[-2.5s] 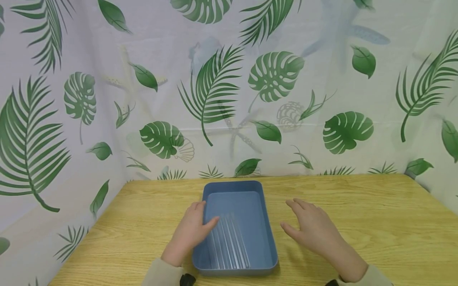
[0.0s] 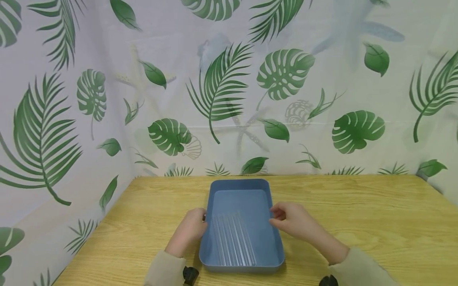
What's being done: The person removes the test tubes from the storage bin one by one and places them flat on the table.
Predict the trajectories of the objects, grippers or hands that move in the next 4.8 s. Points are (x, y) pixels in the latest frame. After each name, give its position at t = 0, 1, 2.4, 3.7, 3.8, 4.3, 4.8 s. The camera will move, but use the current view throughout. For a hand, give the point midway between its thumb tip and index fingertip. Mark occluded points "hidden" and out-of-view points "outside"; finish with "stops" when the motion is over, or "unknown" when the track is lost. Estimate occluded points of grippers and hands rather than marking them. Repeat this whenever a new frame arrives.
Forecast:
clear glass test tube: (247, 238) (247, 238) (247, 238) (248, 233) (248, 231) (248, 222) (254, 216)
right hand: (273, 211) (254, 223) (250, 225) (252, 222) (252, 220) (252, 210) (258, 206)

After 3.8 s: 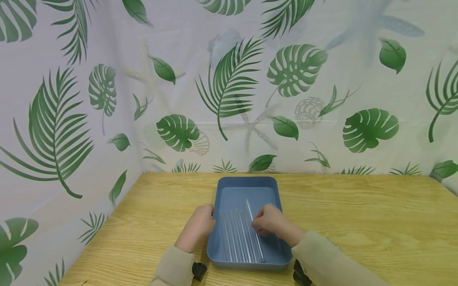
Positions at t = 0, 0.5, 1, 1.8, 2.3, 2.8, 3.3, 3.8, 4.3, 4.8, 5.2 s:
clear glass test tube: (255, 229) (256, 220) (262, 214) (283, 215) (293, 218) (294, 223) (292, 225) stops
right hand: (260, 218) (260, 208) (266, 204) (285, 205) (293, 207) (295, 211) (294, 215) stops

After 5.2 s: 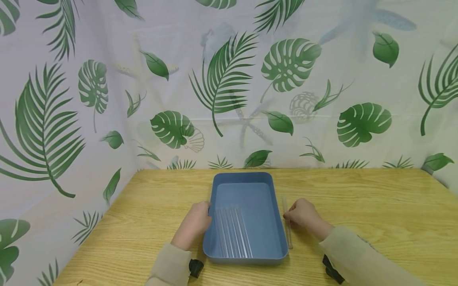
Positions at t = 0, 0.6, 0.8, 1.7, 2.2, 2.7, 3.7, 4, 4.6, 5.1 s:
right hand: (290, 212) (290, 214) (290, 213) (290, 212) (290, 213) (289, 213) (291, 203) (288, 202) (282, 203) (277, 204)

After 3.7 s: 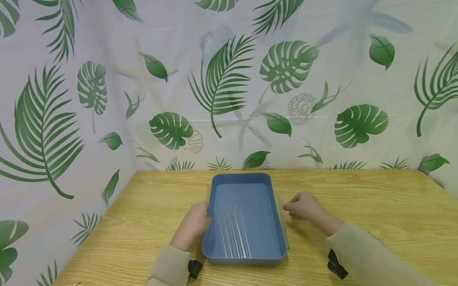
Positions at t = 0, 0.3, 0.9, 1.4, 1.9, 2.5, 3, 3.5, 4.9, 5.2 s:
right hand: (289, 204) (287, 203) (281, 203) (275, 205) (271, 206) (263, 210) (257, 217) (253, 218) (245, 220) (245, 222)

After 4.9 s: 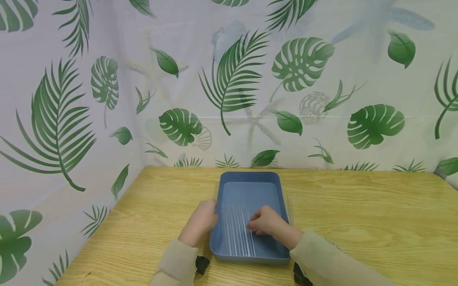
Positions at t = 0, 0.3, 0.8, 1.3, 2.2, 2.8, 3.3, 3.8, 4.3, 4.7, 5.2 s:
clear glass test tube: (249, 230) (249, 230) (249, 231) (249, 230) (251, 229) (251, 223) (255, 218) (261, 214) (271, 213) (278, 213) (287, 215)
right hand: (254, 219) (253, 221) (252, 221) (253, 221) (254, 219) (256, 212) (259, 207) (265, 203) (273, 203) (280, 203) (288, 204)

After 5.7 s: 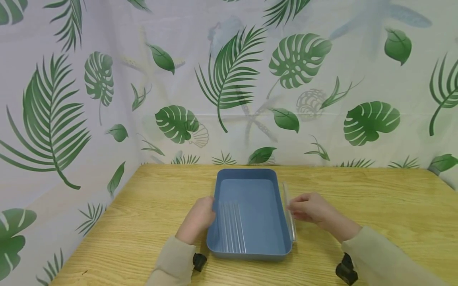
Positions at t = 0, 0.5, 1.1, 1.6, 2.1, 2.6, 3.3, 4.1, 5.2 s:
clear glass test tube: (289, 213) (294, 215) (296, 218) (298, 220) stops
right hand: (290, 201) (295, 204) (297, 207) (300, 209) stops

